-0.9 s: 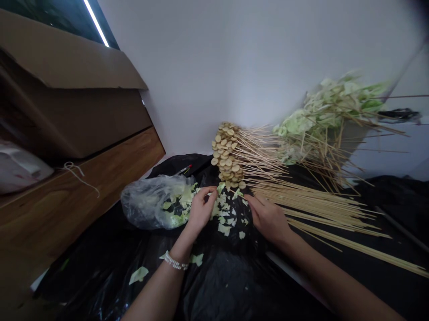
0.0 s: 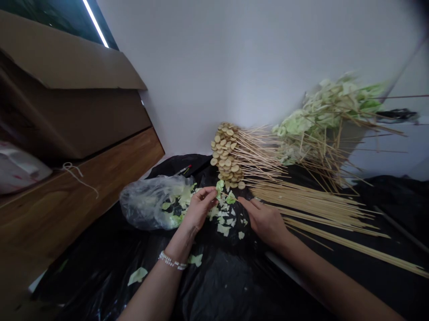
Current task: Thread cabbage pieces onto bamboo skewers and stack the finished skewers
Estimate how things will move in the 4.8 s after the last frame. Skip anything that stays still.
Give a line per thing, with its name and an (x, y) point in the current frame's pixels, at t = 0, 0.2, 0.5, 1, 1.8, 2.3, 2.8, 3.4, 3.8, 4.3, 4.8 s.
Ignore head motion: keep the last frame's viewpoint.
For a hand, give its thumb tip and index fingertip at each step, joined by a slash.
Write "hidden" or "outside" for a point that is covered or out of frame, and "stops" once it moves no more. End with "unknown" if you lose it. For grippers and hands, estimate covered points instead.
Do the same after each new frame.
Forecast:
bamboo skewer: (271, 218) (272, 216) (271, 217) (273, 218) (272, 217) (272, 218) (273, 218) (273, 220) (273, 220) (265, 209) (265, 211)
small green cabbage piece: (231, 198) (232, 194) (229, 200) (230, 200) (231, 198) (231, 198) (231, 198) (231, 198) (231, 199) (225, 186) (225, 189)
small green cabbage piece: (220, 186) (217, 192) (216, 195) (220, 194) (217, 190) (217, 190) (220, 189) (223, 191) (226, 193) (220, 183) (219, 187)
left hand: (219, 192)/(217, 191) (219, 193)/(218, 192) (220, 195)/(220, 189) (218, 194)/(219, 187) (218, 192)/(216, 187) (219, 193)/(214, 188) (221, 194)/(217, 192) (224, 195)/(220, 194) (226, 197)/(222, 196) (215, 195)/(213, 197) (212, 210)/(220, 201)

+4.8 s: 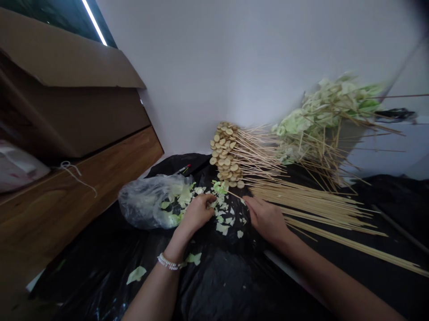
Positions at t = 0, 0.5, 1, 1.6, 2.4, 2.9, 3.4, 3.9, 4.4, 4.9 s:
small pale cabbage piece: (210, 202) (204, 185) (206, 184) (210, 185) (219, 187) (225, 182) (223, 185) (224, 185) (221, 186) hidden
pale square cabbage piece: (222, 229) (222, 229) (222, 229) (222, 229) (222, 229) (223, 228) (225, 224) (217, 195) (211, 189) (210, 190)
left hand: (210, 210)/(219, 200) (209, 190)/(205, 183) (210, 189)/(206, 184) (212, 190)/(210, 185) (221, 195)/(219, 186) (226, 235)/(228, 226) (230, 228)/(229, 226) (218, 193)/(217, 193) (212, 190)/(211, 186) (210, 189)/(207, 186)

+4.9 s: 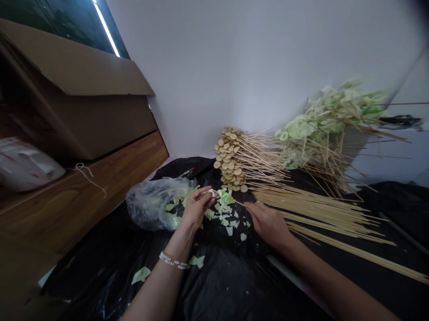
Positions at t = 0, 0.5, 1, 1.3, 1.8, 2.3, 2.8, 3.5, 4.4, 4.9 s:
whitish cabbage piece: hidden hidden hidden hidden hidden hidden hidden (201, 195) (211, 190) (212, 191)
left hand: (214, 192)/(212, 188) (213, 192)/(211, 188) (213, 193)/(209, 186) (212, 190)/(210, 186) (212, 192)/(208, 187) (213, 194)/(211, 188) (216, 195)/(213, 189) (204, 204)/(211, 193) (214, 194)/(209, 189) (215, 194)/(210, 188)

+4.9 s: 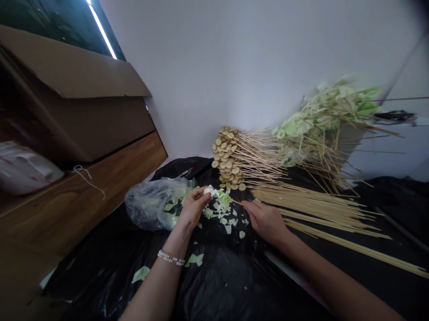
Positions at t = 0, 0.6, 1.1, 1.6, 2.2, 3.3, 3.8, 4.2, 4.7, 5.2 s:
bamboo skewer: (264, 215) (263, 215) (263, 216) (264, 218) (262, 219) (263, 221) (261, 224) (266, 220) (263, 220) (258, 222)
left hand: (212, 194)/(208, 188) (210, 192)/(204, 189) (211, 192)/(206, 189) (213, 193)/(208, 191) (213, 191)/(210, 189) (212, 192)/(209, 190) (215, 192)/(211, 191) (215, 192)/(212, 191) (217, 192)/(212, 191) (213, 189)/(217, 188)
right hand: (248, 210)/(240, 205) (248, 210)/(240, 206) (248, 211)/(240, 207) (248, 213)/(242, 212) (246, 211)/(242, 215) (246, 211)/(239, 214) (243, 212)/(238, 219) (247, 213)/(240, 210) (242, 209)/(238, 213) (240, 211)/(237, 220)

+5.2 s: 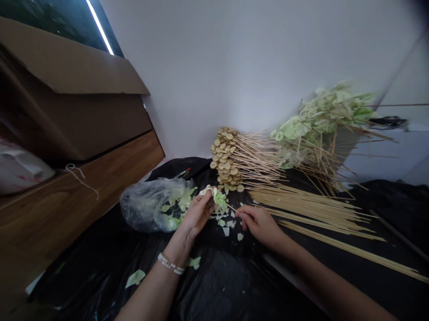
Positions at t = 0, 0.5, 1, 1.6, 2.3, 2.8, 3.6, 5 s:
bamboo skewer: (257, 225) (256, 219) (251, 214) (251, 214) (251, 215) (251, 214) (248, 216) hidden
small green cabbage piece: (222, 201) (220, 198) (215, 196) (213, 195) (214, 195) (215, 193) (212, 195) hidden
whitish cabbage piece: (210, 191) (206, 190) (202, 190) (200, 190) (202, 191) (203, 187) (201, 190) hidden
left hand: (212, 190)/(216, 189) (212, 190)/(214, 188) (205, 187)/(210, 185) (205, 187)/(212, 188) (209, 188)/(215, 188) (192, 183)/(196, 184) (196, 187)/(199, 185) (205, 193)/(208, 190)

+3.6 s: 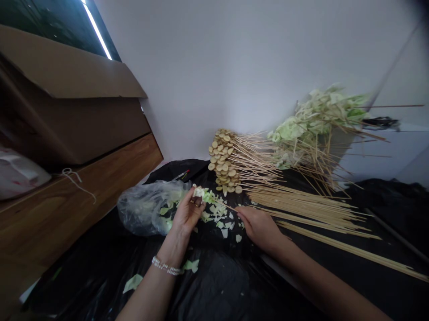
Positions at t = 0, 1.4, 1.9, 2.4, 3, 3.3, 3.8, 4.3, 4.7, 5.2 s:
bamboo skewer: (247, 218) hidden hidden (300, 138) hidden hidden hidden hidden hidden hidden
bamboo skewer: hidden hidden hidden hidden (284, 208) (287, 213) (276, 213) (272, 214) stops
left hand: (195, 189)/(197, 188) (203, 195)/(206, 192) (203, 195)/(206, 191) (200, 194)/(206, 191) (215, 196)/(218, 196) (219, 198)/(222, 199) (198, 189)/(201, 191) (178, 201)/(178, 199) (185, 203)/(181, 197) (183, 198)/(183, 190)

